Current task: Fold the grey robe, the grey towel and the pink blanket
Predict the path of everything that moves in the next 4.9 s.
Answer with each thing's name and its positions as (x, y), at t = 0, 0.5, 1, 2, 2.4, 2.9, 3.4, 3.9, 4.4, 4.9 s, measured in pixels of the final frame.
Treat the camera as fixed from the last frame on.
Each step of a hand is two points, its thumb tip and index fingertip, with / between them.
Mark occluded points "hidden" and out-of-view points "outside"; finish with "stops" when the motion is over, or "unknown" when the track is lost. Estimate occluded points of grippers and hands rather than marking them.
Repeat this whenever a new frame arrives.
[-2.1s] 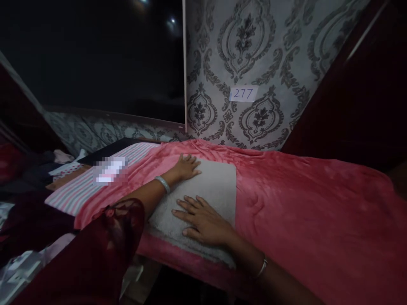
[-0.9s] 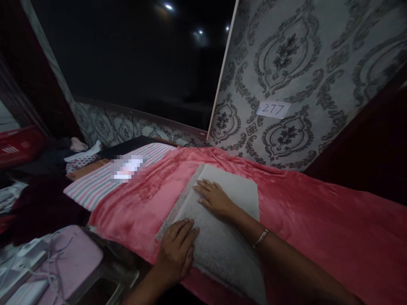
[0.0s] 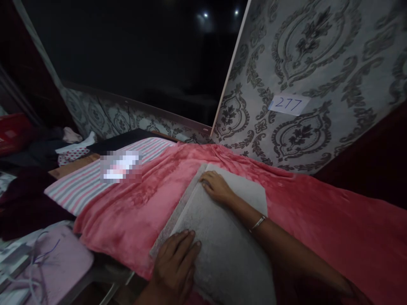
grey towel: (218, 225) (218, 225) (218, 225) (218, 225) (218, 225) (218, 225) (216, 221) (219, 219) (309, 210) (236, 234)
left hand: (186, 263)/(200, 246) (185, 261)/(199, 246) (193, 259)/(203, 246) outside (206, 300)/(216, 267) (155, 243)/(183, 233) (163, 225)/(182, 218) (174, 231)/(189, 216) (237, 114)/(224, 131) (220, 174)/(219, 177)
right hand: (203, 186)/(197, 182) (208, 173)/(207, 166) (230, 199)/(227, 183) (246, 193)/(246, 183) (258, 225)/(257, 206) (274, 295)/(272, 270) (262, 289)/(246, 265) (253, 279)/(243, 252) outside (287, 204)/(278, 203)

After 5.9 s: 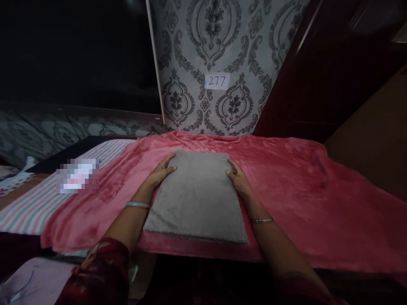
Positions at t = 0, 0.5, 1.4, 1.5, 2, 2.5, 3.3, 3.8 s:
left hand: (178, 168)/(176, 155) (181, 169)/(180, 154) (191, 185)/(191, 167) stops
right hand: (225, 171)/(226, 159) (217, 176)/(214, 166) (215, 176)/(212, 177) (214, 177)/(212, 177) (213, 181)/(209, 178) (210, 183)/(207, 178) (214, 175)/(212, 177) (216, 173)/(213, 173)

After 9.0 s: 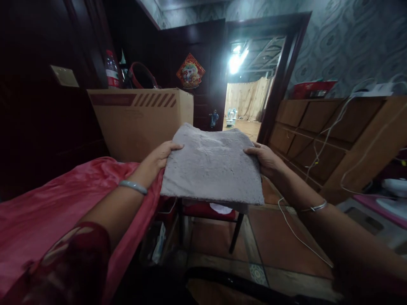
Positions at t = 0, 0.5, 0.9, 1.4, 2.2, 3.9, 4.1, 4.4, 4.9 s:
grey towel: (213, 166) (218, 176) (217, 176) (216, 178) (218, 182) (218, 182) (218, 182) (218, 182) hidden
left hand: (184, 151)/(185, 147) (194, 157)/(192, 156) (193, 157)/(192, 156) (207, 174)/(206, 148) (204, 183)/(208, 159) unknown
right hand: (242, 154)/(239, 147) (244, 160)/(243, 151) (245, 161)/(245, 153) (227, 178)/(226, 150) (227, 180)/(224, 156) (160, 214)/(147, 196) (104, 269)/(84, 254) outside (29, 303)/(22, 288)

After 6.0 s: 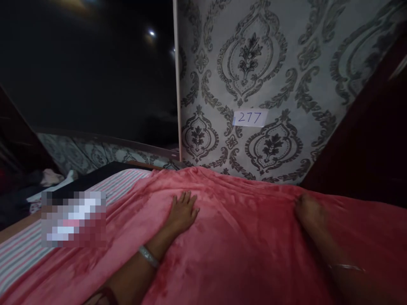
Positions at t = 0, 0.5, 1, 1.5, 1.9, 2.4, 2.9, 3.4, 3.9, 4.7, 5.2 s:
pink blanket: (248, 241) (241, 232) (241, 229) (234, 231) (235, 231) (240, 236) (240, 241) (240, 241) (254, 240) (267, 249) (269, 248)
left hand: (197, 209)/(195, 197) (167, 176)/(165, 174) (164, 164)/(164, 164) (167, 166)/(163, 163) (182, 170)/(183, 168) (176, 164)/(173, 164) (203, 180)/(205, 175) unknown
right hand: (291, 201)/(289, 203) (285, 204)/(283, 209) (287, 200)/(286, 204) (285, 200)/(284, 203) (292, 205)/(290, 199) (305, 196)/(305, 194) (270, 200)/(268, 191) (270, 195)/(272, 188) outside/(406, 211) unknown

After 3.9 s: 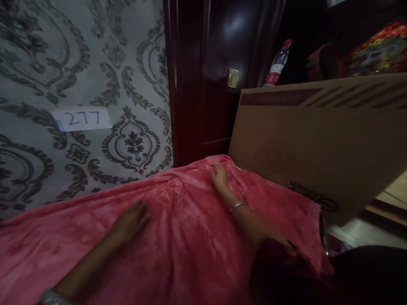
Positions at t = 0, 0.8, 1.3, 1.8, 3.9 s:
pink blanket: (165, 241) (179, 236) (179, 235) (181, 235) (182, 231)
left hand: (145, 214)/(146, 204) (167, 215)/(168, 201) stops
right hand: (214, 171)/(210, 165) (281, 180)/(276, 180) (258, 190)/(254, 187) (275, 190)/(274, 190) (316, 212)/(347, 210)

